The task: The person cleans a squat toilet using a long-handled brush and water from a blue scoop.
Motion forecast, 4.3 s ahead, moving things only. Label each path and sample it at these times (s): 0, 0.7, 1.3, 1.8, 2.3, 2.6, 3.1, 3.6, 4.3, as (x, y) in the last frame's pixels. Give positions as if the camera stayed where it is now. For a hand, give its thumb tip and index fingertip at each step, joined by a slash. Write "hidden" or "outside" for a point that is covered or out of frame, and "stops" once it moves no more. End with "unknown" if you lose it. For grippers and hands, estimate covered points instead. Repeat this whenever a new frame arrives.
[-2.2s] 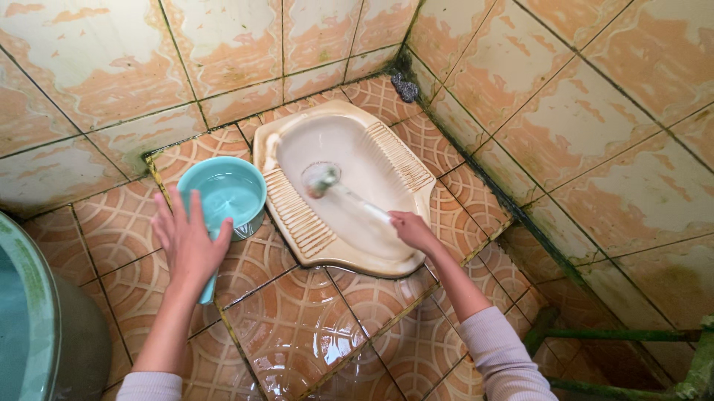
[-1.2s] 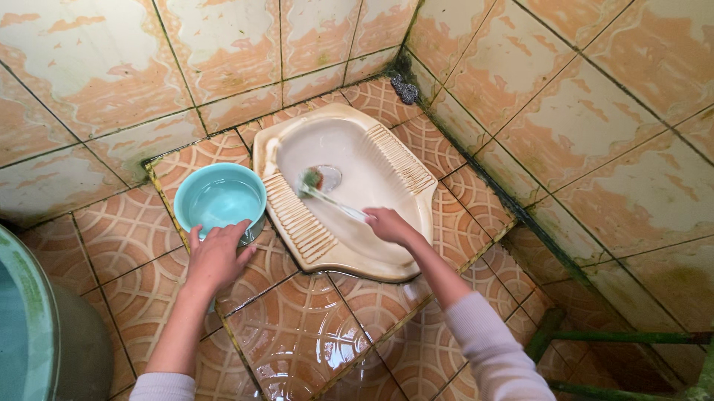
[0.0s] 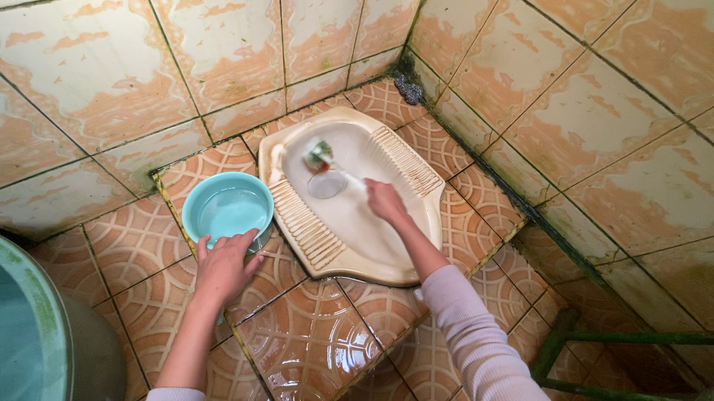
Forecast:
long-handled toilet brush with red and green bristles: (332, 166) (337, 154) (392, 165) (321, 188) (346, 206) (359, 201) (358, 191) (373, 191) (376, 202)
right hand: (370, 188)/(363, 181) (381, 181)/(374, 174) (446, 196)/(443, 191) (369, 209)/(363, 205) (404, 225)/(398, 222) (409, 215)/(407, 209) (407, 227)/(397, 227) (415, 211)/(415, 205) (424, 224)/(422, 221)

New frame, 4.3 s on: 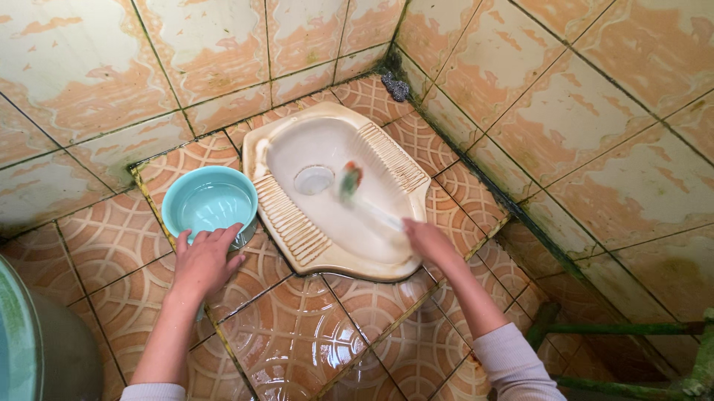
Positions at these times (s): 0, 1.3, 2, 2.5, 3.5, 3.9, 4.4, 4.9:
long-handled toilet brush with red and green bristles: (361, 198) (354, 207) (343, 201) (335, 194) (350, 188) (325, 197) (356, 176) (336, 189)
left hand: (242, 257)/(239, 224) (242, 258)/(238, 225) (239, 257)/(236, 223) (240, 257)/(237, 223) (268, 235)/(250, 205) (255, 239)/(236, 225) (254, 238)/(237, 224) (257, 233)/(236, 217)
right hand: (409, 219)/(407, 217) (380, 199)/(378, 220) (373, 190)/(375, 209) (378, 189)/(377, 207) (354, 200)/(351, 205) (358, 179)/(352, 192) (360, 177)/(360, 183) (357, 182)/(354, 192)

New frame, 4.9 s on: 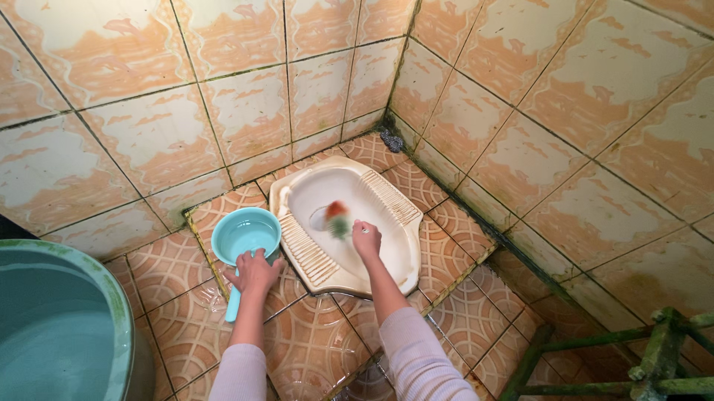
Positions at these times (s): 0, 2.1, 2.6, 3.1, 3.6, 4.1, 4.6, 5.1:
long-handled toilet brush with red and green bristles: (341, 225) (352, 241) (330, 228) (321, 237) (347, 230) (357, 216) (345, 221) (319, 227)
right hand: (358, 219)/(356, 228) (360, 240)/(361, 242) (355, 215)/(354, 224) (357, 215)/(353, 226) (361, 215)/(361, 226) (369, 215)/(368, 223) (359, 215)/(359, 219) (347, 214)/(344, 225)

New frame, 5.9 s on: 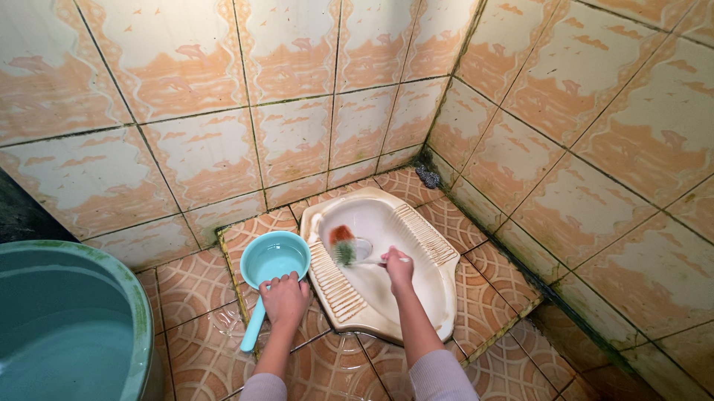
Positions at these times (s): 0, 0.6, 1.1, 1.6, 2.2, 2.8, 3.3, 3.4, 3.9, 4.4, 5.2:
long-handled toilet brush with red and green bristles: (349, 253) (388, 242) (354, 262) (361, 250) (383, 244) (390, 245) (399, 250) (377, 253) (371, 259) (366, 274) (385, 272)
blue plastic water scoop: (274, 263) (280, 260) (272, 256) (270, 256) (277, 260) (295, 261) (299, 259) (297, 260) (293, 261) (287, 266) (275, 257)
right hand: (390, 246)/(384, 256) (399, 245)/(396, 254) (408, 241)/(405, 249) (385, 244)/(380, 255) (400, 243)/(398, 251) (407, 238)/(404, 243) (416, 232)/(416, 244) (403, 241)/(401, 252) (400, 243)/(399, 256) (407, 238)/(408, 251) (417, 277)/(419, 286)

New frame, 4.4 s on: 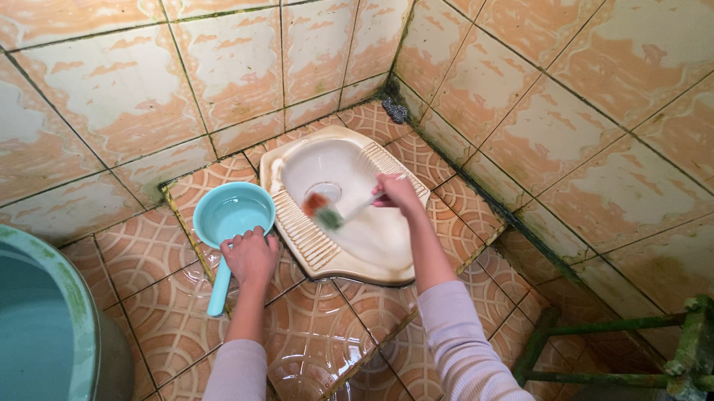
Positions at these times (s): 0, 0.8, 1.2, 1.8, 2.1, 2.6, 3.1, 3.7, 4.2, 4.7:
long-handled toilet brush with red and green bristles: (336, 217) (357, 214) (362, 223) (344, 136) (303, 169) (322, 148) (312, 197) (359, 261) (430, 267) (397, 163)
right hand: (377, 176)/(379, 190) (390, 216)/(393, 224) (401, 237)/(393, 232) (381, 180)/(380, 171) (354, 177)/(343, 177) (364, 164)/(354, 161) (361, 196)/(354, 197) (430, 269)/(413, 269) (504, 274)/(483, 273) (439, 184)/(429, 182)

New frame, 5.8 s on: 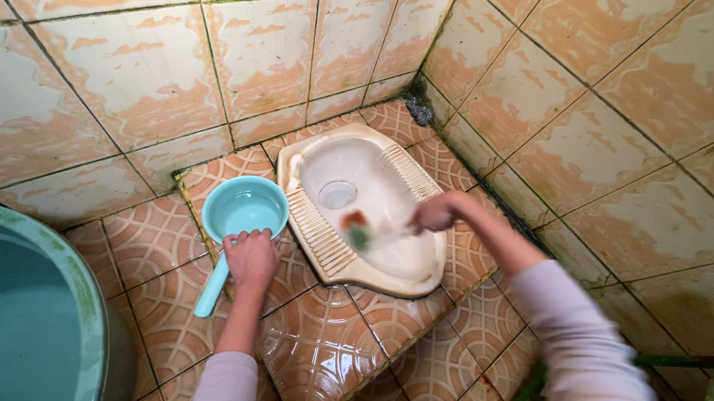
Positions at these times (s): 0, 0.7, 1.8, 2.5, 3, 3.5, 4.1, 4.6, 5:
long-handled toilet brush with red and green bristles: (366, 235) (325, 182) (381, 172) (418, 258) (379, 162) (373, 233) (371, 170) (335, 198) (337, 199)
right hand: (417, 234)/(406, 232) (351, 194)/(349, 201) (392, 191)/(395, 191) (455, 236)/(457, 244) (408, 183)/(408, 182) (392, 214)/(394, 215) (383, 186)/(376, 183) (370, 219)/(367, 220) (371, 221)/(373, 225)

